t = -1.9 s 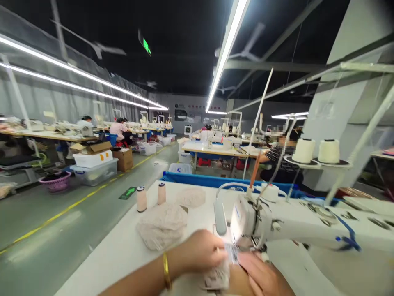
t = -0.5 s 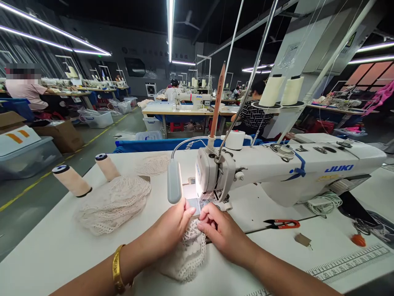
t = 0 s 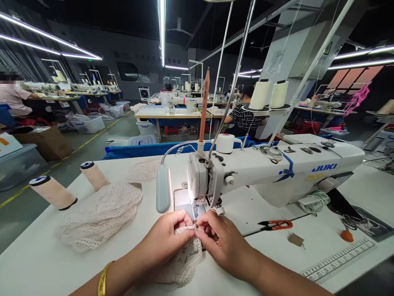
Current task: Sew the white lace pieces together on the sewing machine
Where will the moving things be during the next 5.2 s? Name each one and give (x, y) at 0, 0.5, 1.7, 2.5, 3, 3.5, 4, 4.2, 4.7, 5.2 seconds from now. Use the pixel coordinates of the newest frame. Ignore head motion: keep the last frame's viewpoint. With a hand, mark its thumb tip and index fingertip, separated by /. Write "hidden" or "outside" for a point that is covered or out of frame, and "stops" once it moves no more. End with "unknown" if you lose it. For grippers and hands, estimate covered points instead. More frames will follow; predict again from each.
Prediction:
white lace piece: (183, 260) (187, 258) (191, 257) (193, 243) (193, 241) (193, 236) (193, 223) (192, 218) (191, 218) (193, 224)
left hand: (197, 230)/(189, 234) (197, 228)/(196, 237) (188, 225)/(191, 225) (192, 223)/(197, 229) (192, 222)/(197, 228) (190, 221)/(196, 226) (189, 236)/(190, 247) (192, 226)/(191, 235) (189, 221)/(191, 227) (191, 228)/(192, 239)
right hand: (200, 232)/(200, 231) (201, 227)/(202, 233) (202, 223)/(203, 227) (210, 223)/(206, 231) (210, 220)/(207, 230) (208, 219)/(202, 220) (203, 231)/(207, 241) (202, 227)/(207, 238) (202, 215)/(205, 228) (202, 228)/(206, 241)

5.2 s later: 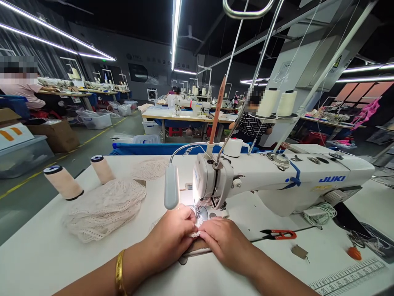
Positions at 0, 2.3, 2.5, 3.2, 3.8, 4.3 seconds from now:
white lace piece: (195, 224) (190, 208) (185, 231) (203, 227) (202, 229) (202, 224)
right hand: (204, 230)/(208, 243) (205, 231)/(194, 229) (200, 238)/(194, 234) (211, 232)/(208, 240) (213, 233)/(207, 241) (215, 230)/(207, 236)

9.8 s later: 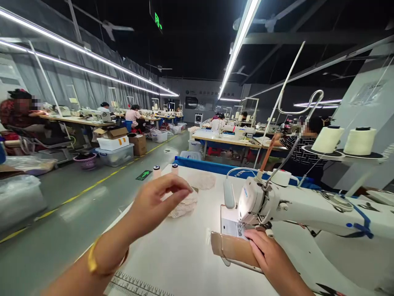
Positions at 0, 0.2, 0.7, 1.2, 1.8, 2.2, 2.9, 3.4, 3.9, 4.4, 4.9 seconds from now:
white lace piece: hidden (183, 201) (183, 201) (210, 223) (240, 276) (244, 268) (246, 269) (245, 268) (250, 275) (257, 280) (243, 273)
left hand: (184, 190)/(185, 191) (185, 193)/(186, 189) (187, 198)/(183, 200) unknown
right hand: (251, 240)/(241, 235) (251, 240)/(242, 235) (250, 240)/(240, 237) (235, 246)/(225, 224) (248, 248)/(252, 253) (246, 247)/(249, 248) (248, 241)/(250, 248) (250, 242)/(250, 248) (258, 253)/(251, 254) (273, 280)/(259, 274) (249, 240)/(249, 246)

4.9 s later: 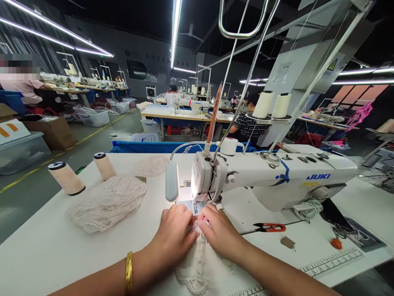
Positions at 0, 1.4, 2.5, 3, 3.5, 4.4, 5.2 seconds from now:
white lace piece: (198, 260) (200, 243) (199, 223) (198, 215) (196, 218) (199, 223) (197, 213)
left hand: (190, 229)/(190, 231) (193, 224)/(197, 226) (187, 234)/(188, 240) (188, 226)/(191, 223) (206, 232)/(195, 234) (195, 239)/(202, 250) (197, 215)/(194, 227)
right hand: (204, 221)/(203, 227) (207, 217)/(201, 222) (206, 234)/(205, 237) (209, 209)/(205, 213) (209, 212)/(208, 220) (202, 240)/(210, 248) (205, 210)/(204, 219)

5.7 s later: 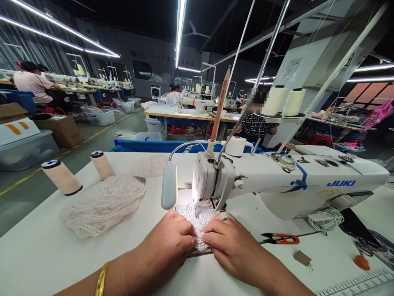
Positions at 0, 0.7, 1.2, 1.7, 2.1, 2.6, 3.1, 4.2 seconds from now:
white lace piece: (198, 226) (196, 215) (193, 206) (192, 207) (190, 244) (199, 246) (199, 236) (194, 210)
left hand: (192, 240)/(197, 254) (190, 236)/(200, 241) (191, 220)/(195, 226) unknown
right hand: (217, 245)/(203, 249) (213, 238)/(200, 240) (213, 228)/(200, 229) (213, 223)/(201, 220) (213, 235)/(202, 241) (214, 234)/(206, 245) (219, 230)/(203, 231) (215, 230)/(200, 227)

